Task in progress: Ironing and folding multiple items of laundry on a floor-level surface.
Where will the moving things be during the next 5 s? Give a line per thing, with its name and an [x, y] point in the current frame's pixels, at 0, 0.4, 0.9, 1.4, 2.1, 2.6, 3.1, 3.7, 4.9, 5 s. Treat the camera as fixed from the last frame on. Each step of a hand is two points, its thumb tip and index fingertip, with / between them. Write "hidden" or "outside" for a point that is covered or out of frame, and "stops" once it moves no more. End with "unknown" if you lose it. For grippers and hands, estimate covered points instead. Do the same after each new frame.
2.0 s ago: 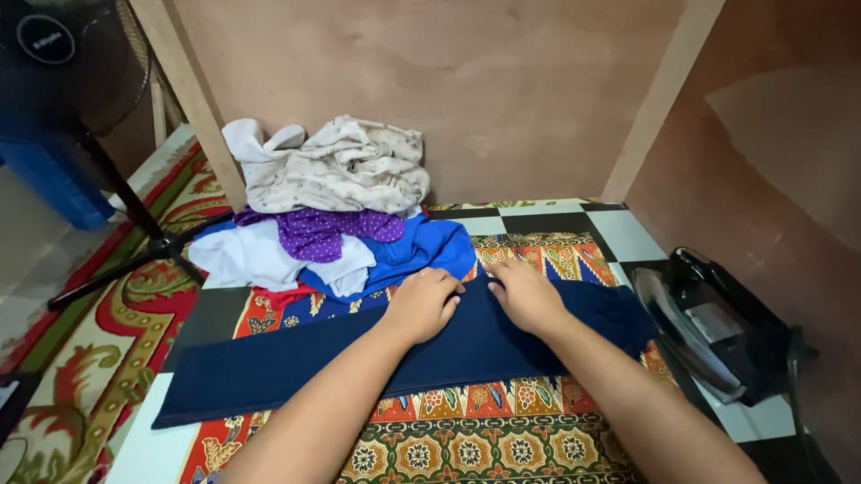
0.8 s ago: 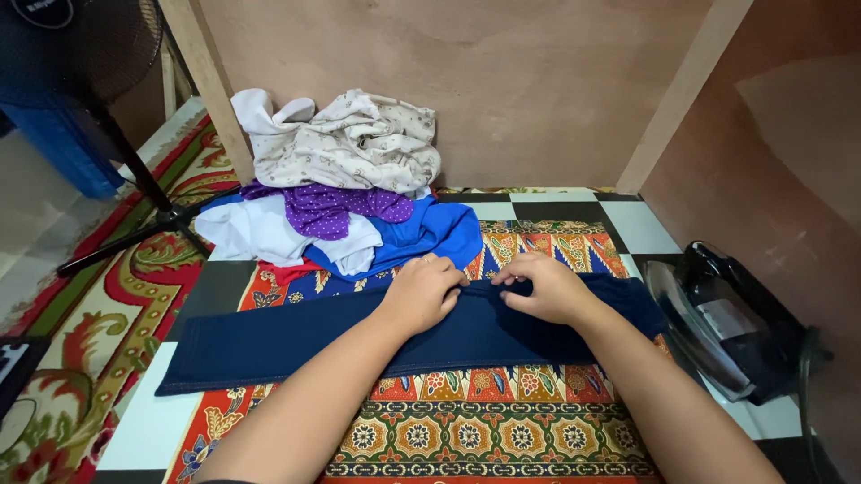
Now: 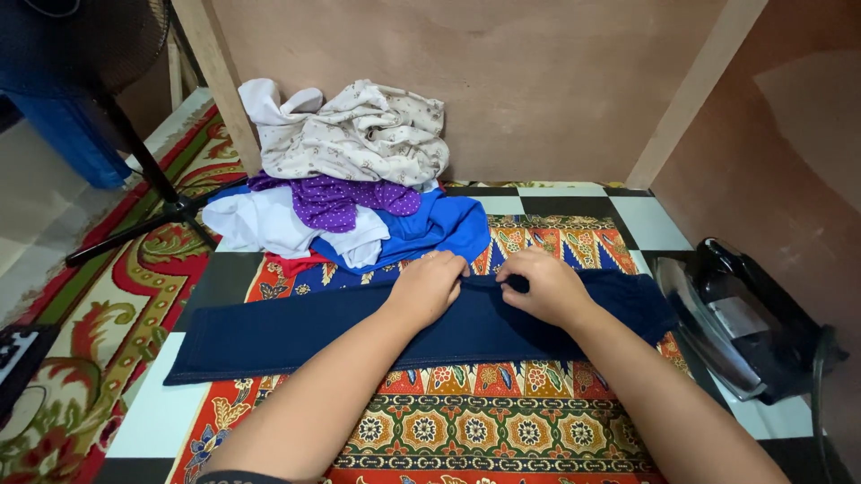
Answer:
navy blue pants: [441, 336] [442, 339] [490, 337] [438, 311] [473, 332] [391, 311] [407, 337] [393, 337] [367, 331] [359, 332]
left hand: [457, 282]/[461, 272] [461, 289]/[464, 280] [489, 310]/[491, 291] [573, 315]/[577, 297] [522, 285]/[521, 264] [490, 310]/[494, 283] [448, 258]/[453, 275] [445, 284]/[440, 274] [538, 377]/[523, 355] [531, 364]/[524, 350]
right hand: [503, 290]/[503, 279] [508, 296]/[502, 285] [513, 296]/[506, 285] [610, 275]/[603, 265] [616, 281]/[612, 268] [582, 265]/[566, 236] [458, 271]/[458, 251] [509, 271]/[519, 280] [511, 280]/[515, 274] [510, 281]/[515, 273]

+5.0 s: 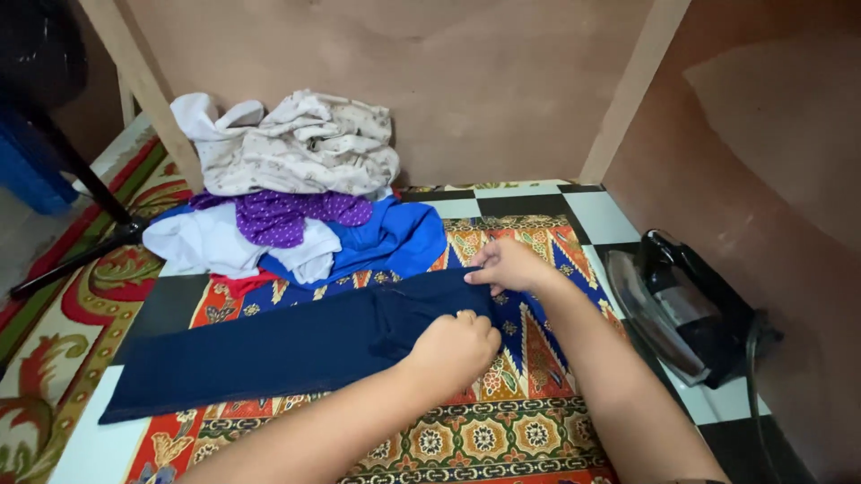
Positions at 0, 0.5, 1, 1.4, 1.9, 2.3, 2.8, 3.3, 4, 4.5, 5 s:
navy blue pants: [316, 343] [377, 317] [383, 309] [388, 330] [387, 326] [386, 323] [354, 323] [360, 318] [360, 320] [359, 319] [392, 306]
left hand: [487, 359]/[480, 346] [543, 327]/[541, 320] [530, 312]/[514, 308] [398, 285]/[395, 281] [372, 300]/[363, 293] [343, 306]/[328, 295] [445, 313]/[441, 293] [456, 332]/[463, 307] [457, 331]/[464, 306] [453, 332]/[461, 306] [543, 333]/[544, 300]
right hand: [467, 279]/[472, 271] [520, 254]/[528, 241] [511, 263]/[509, 243] [449, 313]/[452, 299] [412, 336]/[417, 327] [412, 332]/[414, 321] [477, 283]/[470, 273] [469, 288]/[472, 280] [468, 266]/[468, 266] [469, 273]/[467, 271] [566, 239]/[570, 230]

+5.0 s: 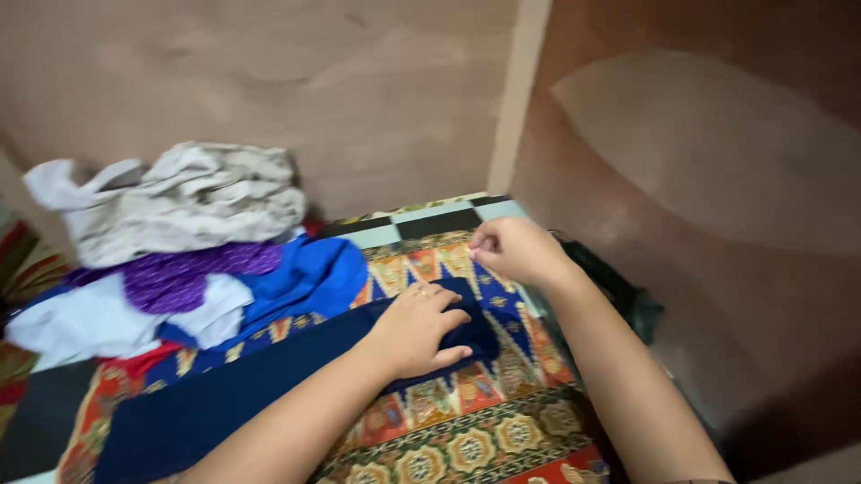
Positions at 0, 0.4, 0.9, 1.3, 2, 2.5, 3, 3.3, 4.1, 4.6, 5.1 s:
navy blue pants: [309, 356] [191, 414] stops
black and chrome clothes iron: [616, 293] [567, 296] [574, 288] [469, 291] [435, 321] [443, 314] [446, 304] [449, 305] [431, 321] [433, 327] [434, 329]
left hand: [466, 352]/[463, 319] [565, 367]/[572, 326] [483, 327]/[483, 296] [377, 333]/[366, 318] [383, 345]/[377, 332] [383, 350]/[377, 338] [378, 350]/[375, 338] [366, 336]/[365, 322] [349, 319]/[352, 307] [360, 321]/[373, 308] [362, 325]/[373, 312]
right hand: [475, 257]/[478, 248] [549, 254]/[557, 234] [585, 267]/[558, 229] [474, 262]/[446, 222] [402, 293]/[399, 256] [414, 286]/[409, 251] [423, 280]/[418, 247] [424, 283]/[429, 246] [410, 316]/[400, 274] [422, 326]/[399, 285] [418, 328]/[397, 288]

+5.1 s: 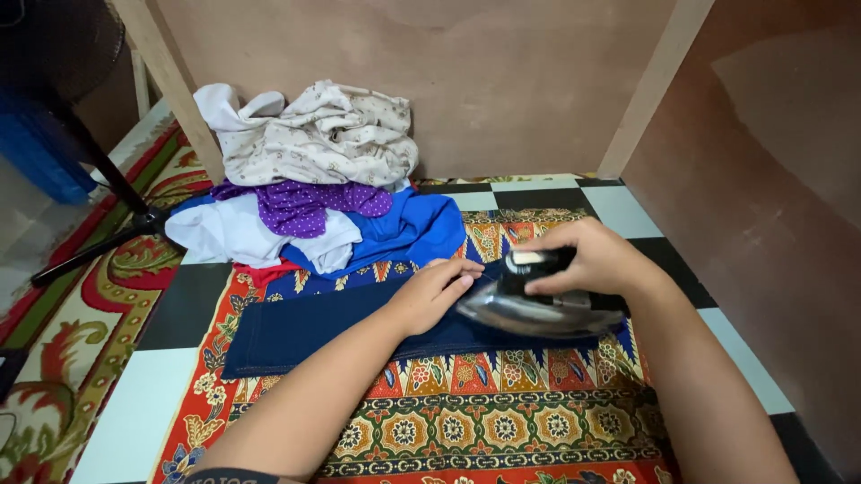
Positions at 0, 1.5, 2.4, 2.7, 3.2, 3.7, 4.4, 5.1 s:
black and chrome clothes iron: [541, 300] [550, 290] [559, 287] [489, 312] [346, 325] [268, 319] [275, 326] [256, 332]
left hand: [470, 280]/[479, 271] [487, 328]/[483, 304] [437, 277]/[443, 273] [360, 311]/[361, 299] [297, 313]/[302, 299] [289, 307]/[287, 301] [287, 297]/[291, 294] [286, 308]/[283, 297]
right hand: [531, 294]/[513, 251] [530, 262]/[546, 227] [548, 266]/[545, 224] [473, 296]/[468, 248] [333, 319]/[329, 276] [265, 314]/[258, 273] [280, 314]/[270, 263] [256, 320]/[256, 279]

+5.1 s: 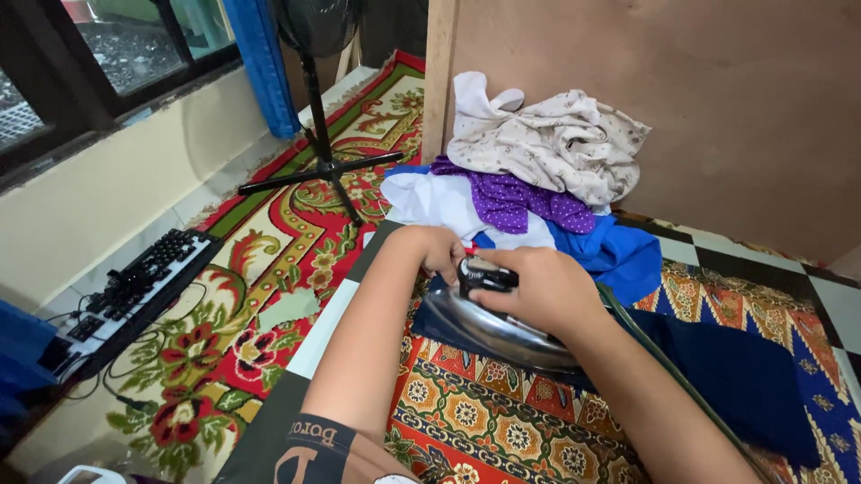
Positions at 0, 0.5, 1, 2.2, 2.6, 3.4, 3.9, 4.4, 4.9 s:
navy blue pants: [659, 356] [659, 356] [659, 356] [659, 356] [659, 356] [612, 354] [617, 359] [700, 366] [742, 399]
black and chrome clothes iron: [500, 317] [523, 321] [722, 363] [806, 387] outside outside stops
left hand: [453, 289]/[451, 277] [474, 270]/[462, 282] [583, 310]/[592, 306] [694, 389]/[695, 343] [700, 393]/[716, 358] [512, 301]/[515, 290] [443, 290]/[447, 281] [505, 271]/[498, 269] [679, 322]/[666, 313]
right hand: [477, 301]/[480, 261] [493, 304]/[493, 262] [674, 329]/[685, 278] [778, 345]/[804, 306] outside [657, 366]/[636, 348] [438, 357]/[438, 326] [521, 315]/[524, 304] [658, 347]/[647, 352]

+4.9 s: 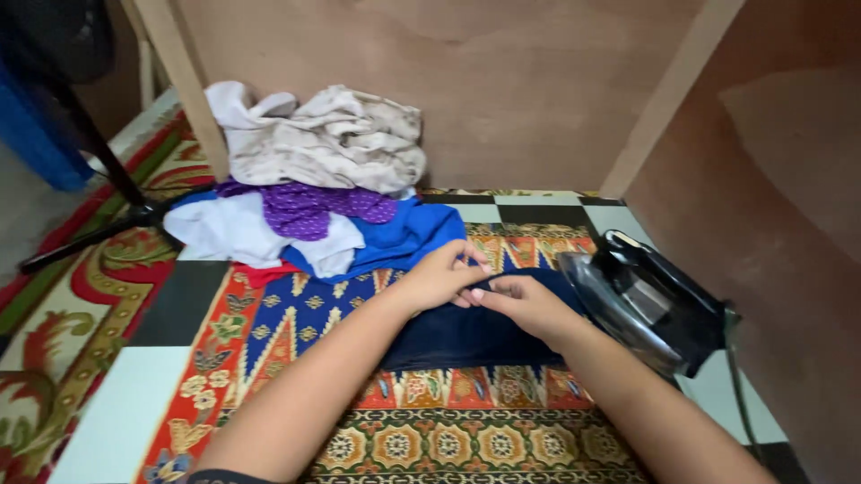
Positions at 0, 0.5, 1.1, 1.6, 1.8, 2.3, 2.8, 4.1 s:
navy blue pants: [471, 333] [518, 309] [514, 314] [480, 304] [443, 316] [439, 332] [446, 347] [462, 338]
left hand: [488, 271]/[483, 265] [458, 259]/[446, 265] [455, 306]/[433, 289] [409, 282]/[406, 253] [373, 302]/[377, 271] [464, 297]/[455, 277] [495, 320]/[481, 288] [496, 288]/[493, 280]
right hand: [478, 298]/[476, 305] [572, 266]/[557, 262] [567, 311]/[579, 287] [544, 292]/[546, 266] [508, 314]/[510, 284] [496, 292]/[496, 280] [517, 303]/[513, 289] [513, 286]/[514, 285]

